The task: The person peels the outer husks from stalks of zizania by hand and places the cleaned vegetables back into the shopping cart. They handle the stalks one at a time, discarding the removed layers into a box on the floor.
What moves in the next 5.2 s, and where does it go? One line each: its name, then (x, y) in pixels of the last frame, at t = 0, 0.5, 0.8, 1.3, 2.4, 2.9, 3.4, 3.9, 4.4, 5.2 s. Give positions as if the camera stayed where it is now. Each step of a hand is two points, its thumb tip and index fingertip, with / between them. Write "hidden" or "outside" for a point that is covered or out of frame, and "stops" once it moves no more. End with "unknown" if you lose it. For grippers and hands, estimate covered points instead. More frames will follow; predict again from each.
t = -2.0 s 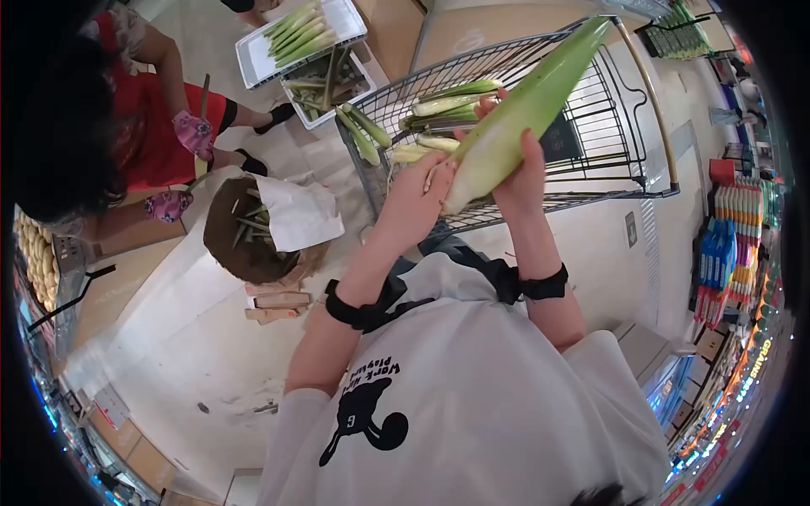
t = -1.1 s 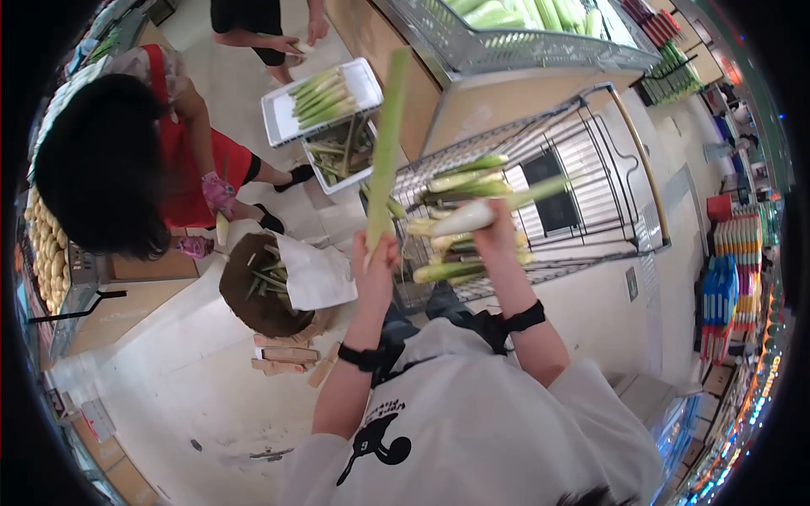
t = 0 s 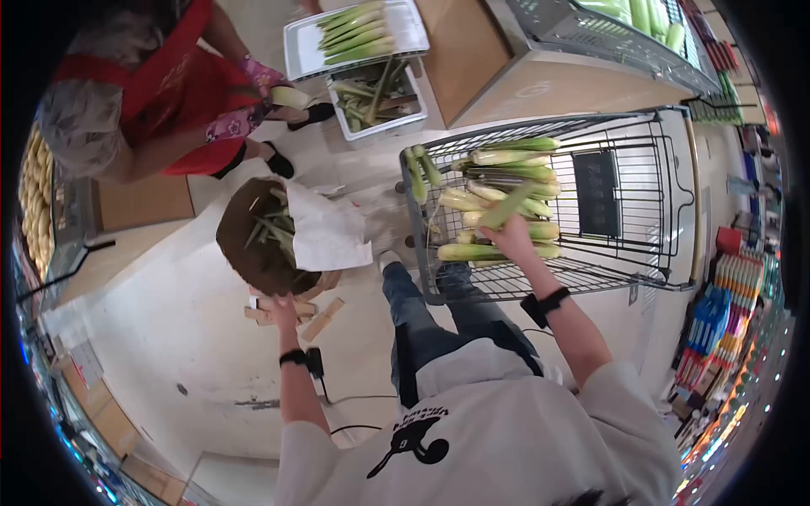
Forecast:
green and white zizania stalk: (505, 209) (431, 165) stops
green zizania stalk with dark tip: (532, 231) (532, 231) (532, 231) (528, 229) (638, 252) (649, 245) (650, 245) (643, 256) (648, 225) (642, 224)
yellow-brown husk: hidden hidden hidden hidden hidden hidden hidden hidden (641, 223) (647, 195)
left hand: (291, 292)/(276, 291) (355, 352)/(354, 350) (351, 347)/(341, 344) (358, 339)/(346, 328) (588, 302)/(580, 265) (610, 298)/(618, 246) (609, 311)/(623, 252) (618, 284)/(632, 255) (600, 274)/(612, 255) (594, 260)/(608, 237)
right hand: (482, 230)/(492, 208) (449, 177)/(452, 165) (498, 202)/(500, 190) (518, 241)/(518, 218) (631, 251)/(624, 230) (664, 220)/(641, 205) (659, 218)/(629, 206) (653, 230)/(626, 228) (647, 234)/(642, 210) (616, 248)/(641, 227)

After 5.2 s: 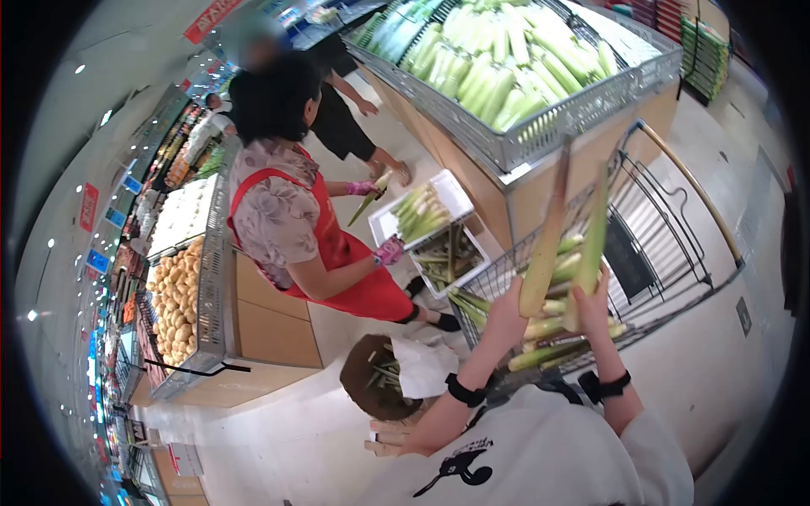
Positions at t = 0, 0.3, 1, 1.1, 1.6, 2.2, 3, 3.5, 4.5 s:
green zizania stalk with dark tip: (590, 259) (612, 258) (597, 262) (595, 258) (605, 269) (611, 271) (611, 285) (552, 312) (469, 308)
yellow-brown husk: (545, 240) (538, 266) (568, 268) (567, 262) (574, 261) (569, 259) hidden hidden hidden
green husk with dark tip: hidden hidden hidden hidden hidden (596, 267) (447, 271) (380, 401) hidden
left hand: (525, 304)/(529, 285) (533, 311)/(520, 266) (565, 337)/(550, 313) (564, 337)/(549, 317) (559, 322)/(555, 315) (553, 317)/(550, 309) (431, 328)/(432, 322) (381, 428)/(370, 417) (424, 455)/(419, 447)
right hand: (573, 290)/(598, 261) (610, 267)/(594, 262) (571, 280)/(578, 264) (568, 282)/(575, 267) (582, 279)/(583, 266) (592, 293)/(591, 267) (605, 296)/(600, 291) (586, 313)/(582, 314) (489, 339)/(487, 323)

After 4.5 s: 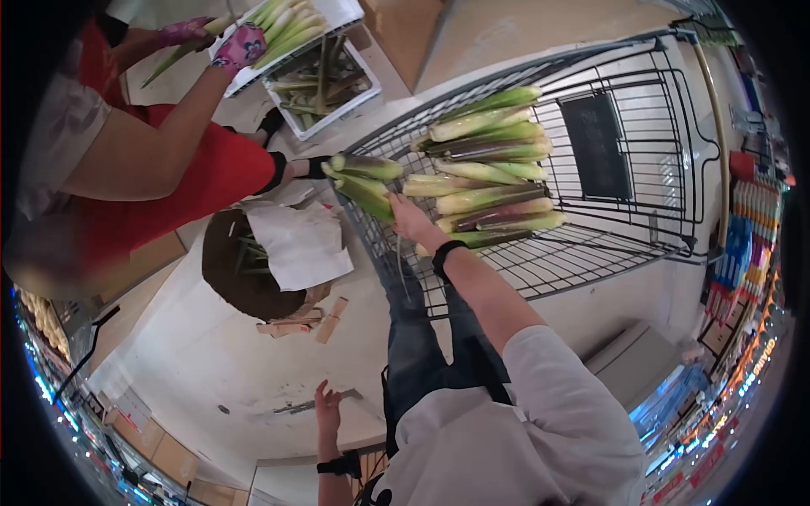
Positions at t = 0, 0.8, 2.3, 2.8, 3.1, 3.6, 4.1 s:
thick green zizania stalk: (477, 239) (476, 234) (644, 370) (643, 343) (649, 325) (663, 321) (661, 337)
left hand: (338, 395)/(327, 382) (356, 379)/(343, 362) (556, 445)/(557, 417) (584, 389)/(561, 371) (568, 369)/(626, 349) (603, 377)/(644, 324) (577, 405)/(647, 403)
right hand: (392, 225)/(389, 199) (491, 243)/(487, 225) (659, 310)/(629, 304) (674, 294)/(636, 288) (661, 284)/(636, 267) (672, 301)/(653, 247) (639, 315)/(625, 282)

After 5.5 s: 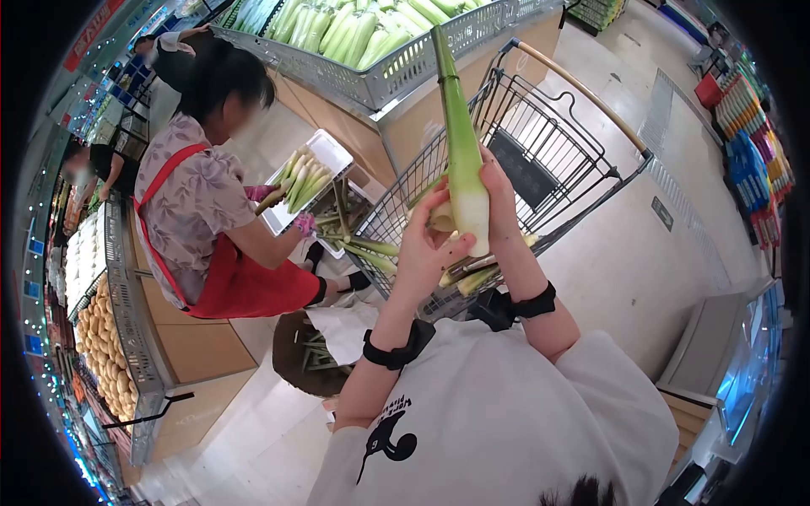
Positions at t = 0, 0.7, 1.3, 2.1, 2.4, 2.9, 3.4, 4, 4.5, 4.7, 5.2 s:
thick green zizania stalk: (462, 158) (457, 202) (410, 227) (438, 193) (461, 179) (470, 179) (446, 179) (440, 174) (447, 173) (428, 182) (439, 181)
yellow-green husk: (442, 218) (299, 388) hidden hidden hidden hidden hidden hidden hidden hidden hidden
left hand: (468, 234)/(451, 193) (283, 418)/(284, 407) (346, 327)/(332, 296) (432, 281)/(433, 248) (435, 248)/(439, 227) (434, 236)/(435, 226) (436, 249)/(429, 233) (433, 226)/(442, 220) (433, 225)/(442, 216) (437, 236)/(445, 221) (436, 249)/(438, 219)
right hand: (483, 162)/(459, 148) (466, 194)/(446, 189) (396, 239)/(403, 210) (415, 225)/(444, 179) (436, 196)/(462, 160) (450, 198)/(471, 165) (435, 214)/(448, 172) (434, 194)/(439, 168) (443, 176)/(445, 167) (421, 198)/(431, 175) (429, 191)/(428, 181)

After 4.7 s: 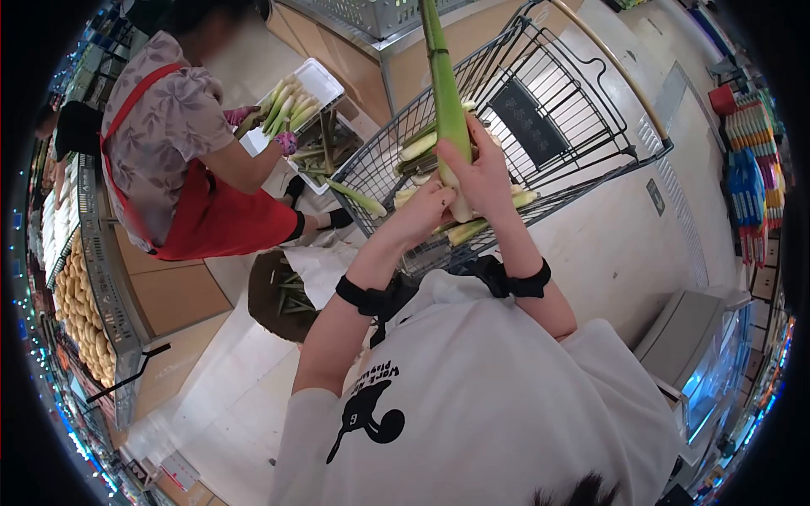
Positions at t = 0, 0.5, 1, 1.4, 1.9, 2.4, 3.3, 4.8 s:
thick green zizania stalk: (451, 124) (463, 125) (489, 119) (491, 120) (490, 144) (481, 167) (425, 172) (357, 195)
long green husk: hidden hidden hidden (485, 122) (418, 110) (497, 159) (327, 319) hidden
pale yellow zizania stalk: (414, 197) (414, 197) (414, 197) (414, 197) (414, 197) (414, 197) (414, 197) (416, 174)
left hand: (454, 190)/(463, 172) (451, 204)/(454, 168) (459, 181)/(460, 174) (442, 178)/(444, 174) (397, 184)/(411, 183) (429, 197)/(426, 188) (328, 358)/(326, 353) (360, 265)/(351, 251)
right hand: (444, 143)/(455, 117) (452, 136)/(448, 123) (492, 124)/(482, 109) (505, 133)/(487, 109) (469, 169)/(470, 132) (473, 162)/(466, 156) (421, 193)/(426, 174) (428, 184)/(420, 159)

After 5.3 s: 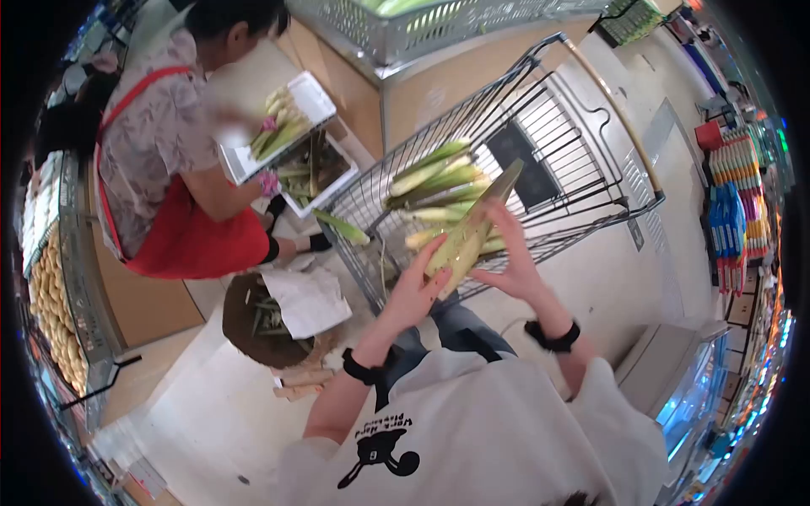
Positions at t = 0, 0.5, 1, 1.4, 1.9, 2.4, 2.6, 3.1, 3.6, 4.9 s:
pale yellow zizania stalk: (471, 234) (540, 240) (594, 245) (550, 238) (510, 250) (501, 233) (511, 225) (536, 215) (474, 225) (346, 227)
spotted yellow-brown husk: hidden (523, 194) (346, 308) (260, 369) hidden hidden hidden hidden hidden hidden
pale husk with reddish tip: hidden hidden hidden hidden hidden hidden hidden (537, 208) (405, 200) hidden
left hand: (453, 276)/(445, 237) (470, 246)/(475, 210) (314, 357)/(311, 335) (267, 396)/(257, 391) (415, 337)/(401, 293) (454, 328)/(456, 300) (452, 309)/(454, 292) (459, 265)/(466, 275) (377, 281)/(371, 266) (329, 393)/(330, 393)
right hand: (477, 259)/(491, 210) (548, 246)/(524, 220) (619, 241)/(590, 210) (574, 226)/(542, 203) (532, 234)/(501, 202) (503, 228)/(484, 210) (515, 226)/(485, 205) (578, 221)/(534, 176) (468, 257)/(476, 212) (363, 239)/(360, 217)

